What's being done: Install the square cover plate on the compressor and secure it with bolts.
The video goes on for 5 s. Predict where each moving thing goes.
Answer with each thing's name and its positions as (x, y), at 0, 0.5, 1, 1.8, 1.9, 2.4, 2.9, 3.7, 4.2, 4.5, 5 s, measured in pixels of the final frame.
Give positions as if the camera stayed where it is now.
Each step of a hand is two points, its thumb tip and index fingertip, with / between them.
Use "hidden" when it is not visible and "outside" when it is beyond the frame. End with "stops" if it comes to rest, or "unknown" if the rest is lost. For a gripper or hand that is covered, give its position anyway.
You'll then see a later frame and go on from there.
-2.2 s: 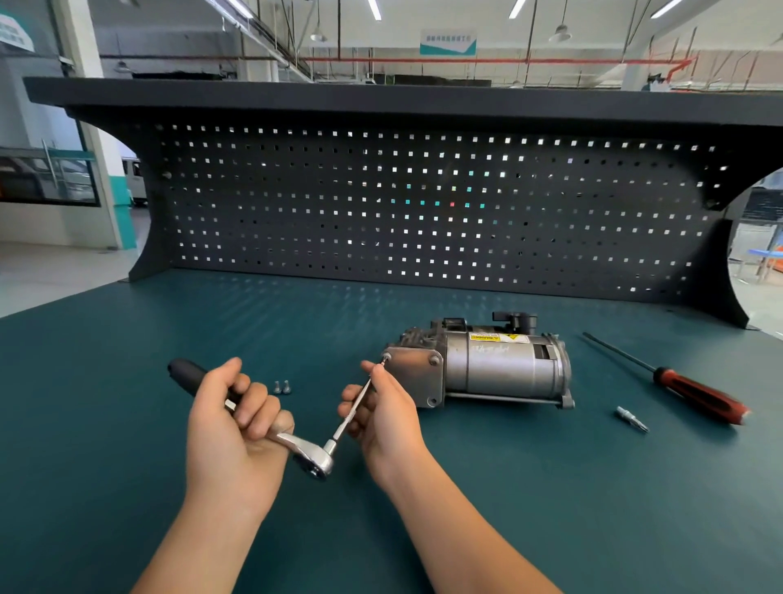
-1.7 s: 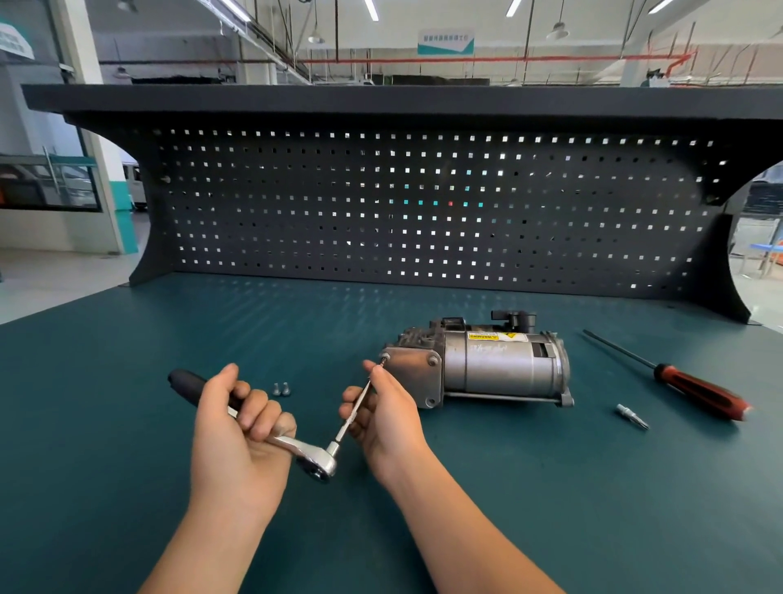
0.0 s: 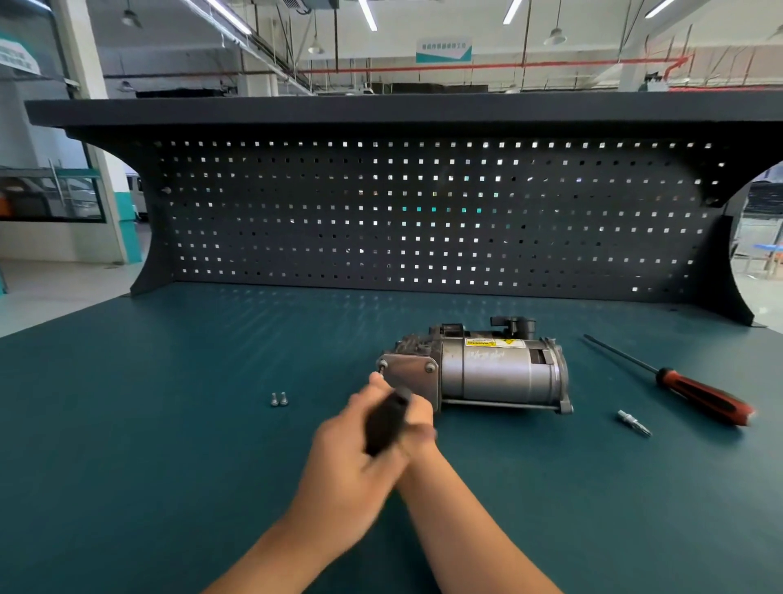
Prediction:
ratchet wrench with black handle and long bit: (382, 431) (331, 417) (292, 406) (324, 435) (345, 437) (346, 427) (387, 439) (363, 420) (323, 420) (304, 403) (334, 425)

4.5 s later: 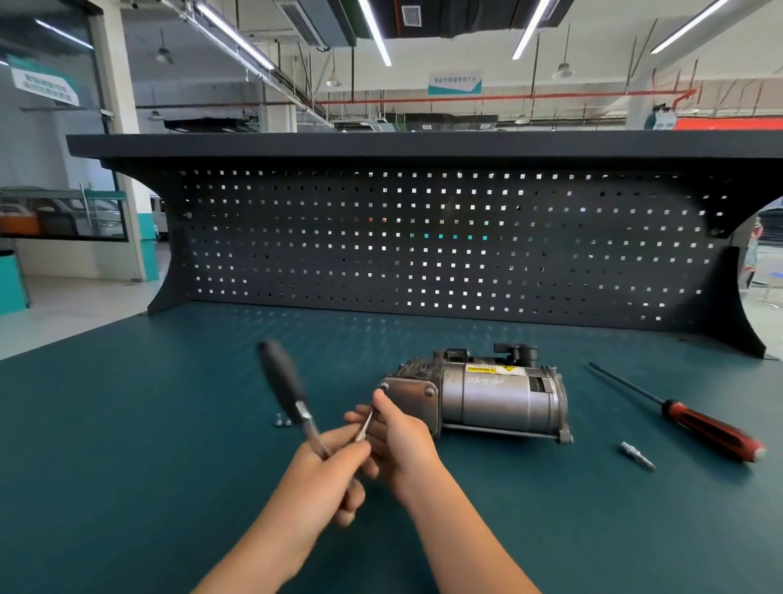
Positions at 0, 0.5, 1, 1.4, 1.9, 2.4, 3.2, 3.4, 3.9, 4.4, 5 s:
ratchet wrench with black handle and long bit: (307, 425) (335, 447) (404, 510) (270, 447) (389, 487) (382, 463) (341, 419) (383, 449) (359, 450) (381, 479) (314, 443)
left hand: (367, 443)/(387, 442) (375, 442)/(387, 436) (378, 456)/(366, 386) (359, 429)/(377, 432) (382, 456)/(380, 424) (370, 447)/(372, 444) (382, 443)/(382, 462) (398, 452)/(388, 462) (382, 450)/(387, 453) (365, 457)/(370, 422) (370, 435)/(379, 460)
right hand: (368, 393)/(354, 413) (364, 397)/(358, 417) (362, 393)/(358, 419) (368, 393)/(356, 411) (366, 397)/(364, 415) (368, 395)/(361, 413) (367, 394)/(361, 415) (365, 401)/(374, 414) (367, 393)/(363, 419) (370, 394)/(358, 411) (366, 395)/(359, 411)

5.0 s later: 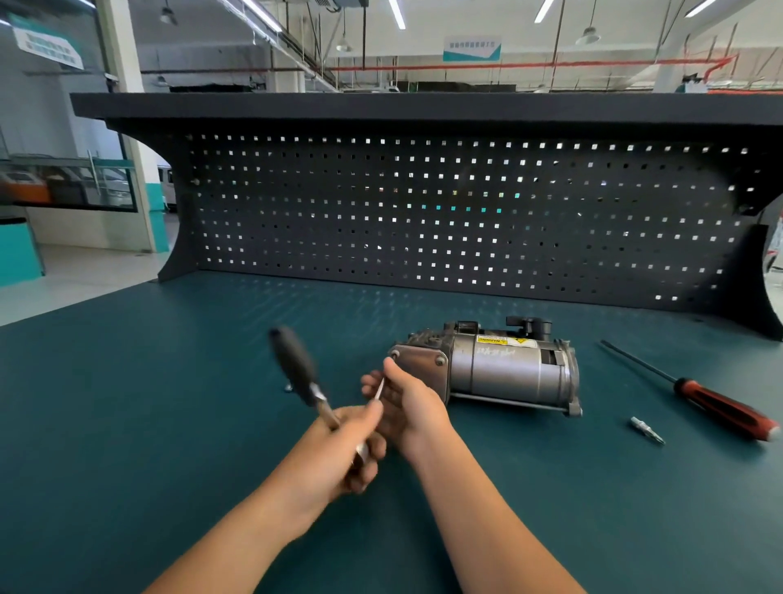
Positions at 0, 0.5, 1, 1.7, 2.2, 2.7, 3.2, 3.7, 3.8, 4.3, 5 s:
ratchet wrench with black handle and long bit: (323, 407) (417, 469) (270, 383) (271, 381) (405, 458) (290, 368) (387, 439) (394, 433) (409, 457) (263, 373) (284, 358)
left hand: (379, 400)/(388, 424) (382, 423)/(380, 362) (355, 389)/(368, 391) (360, 382)/(387, 389) (382, 414)/(380, 357) (362, 399)/(378, 392) (394, 422)/(397, 373) (368, 413)/(375, 384) (379, 418)/(379, 357) (339, 368)/(370, 374) (356, 385)/(373, 387)

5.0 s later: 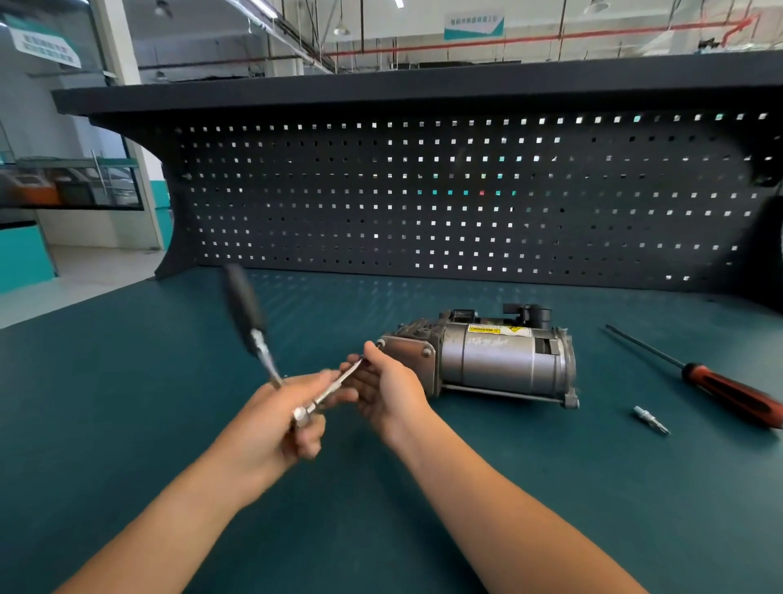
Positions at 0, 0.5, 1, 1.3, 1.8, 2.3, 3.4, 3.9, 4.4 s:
ratchet wrench with black handle and long bit: (264, 355) (355, 396) (269, 337) (340, 433) (360, 438) (331, 402) (394, 449) (258, 408) (315, 379)
left hand: (338, 382)/(357, 383) (359, 394)/(385, 414) (341, 370)/(360, 371) (329, 401)/(365, 354) (346, 396)/(362, 352) (327, 409)/(358, 379) (365, 400)/(358, 363) (273, 369)/(308, 374) (330, 404)/(345, 384)
right hand: (358, 347)/(346, 361) (360, 347)/(354, 363) (356, 340)/(355, 363) (362, 344)/(347, 363) (354, 345)/(346, 362) (360, 346)/(350, 367) (355, 342)/(363, 370) (355, 348)/(352, 361) (360, 348)/(352, 360)

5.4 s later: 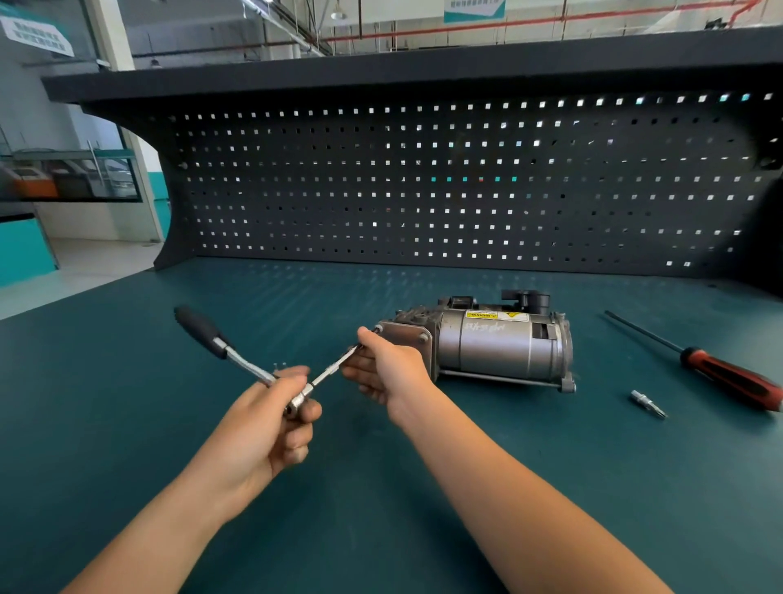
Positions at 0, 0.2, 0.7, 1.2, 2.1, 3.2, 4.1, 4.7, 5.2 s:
ratchet wrench with black handle and long bit: (236, 358) (309, 360) (257, 367) (277, 335) (244, 387) (239, 378) (244, 394) (348, 445) (289, 358)
left hand: (306, 373)/(316, 370) (316, 380)/(316, 355) (324, 397)/(330, 374) (318, 367)/(303, 325) (310, 367)/(327, 387) (314, 371)/(340, 385) (315, 367)/(348, 385) (352, 418)/(343, 394) (336, 373)/(349, 385)

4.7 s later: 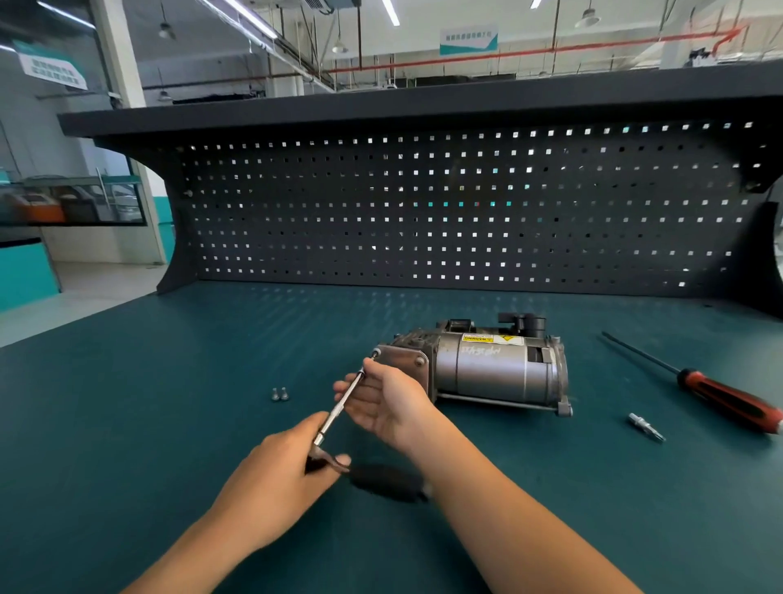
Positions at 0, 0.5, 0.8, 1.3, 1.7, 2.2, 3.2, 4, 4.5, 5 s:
ratchet wrench with black handle and long bit: (346, 472) (288, 383) (243, 371) (338, 393) (241, 381) (335, 406) (315, 399) (343, 467) (246, 383) (368, 449)
left hand: (350, 444)/(342, 419) (335, 398)/(348, 410) (314, 386)/(333, 396) (346, 400)/(343, 372) (317, 387)/(331, 394) (357, 398)/(347, 405) (345, 397)/(343, 400) (336, 408)/(342, 375) (332, 395)/(341, 397) (361, 417)/(368, 378)

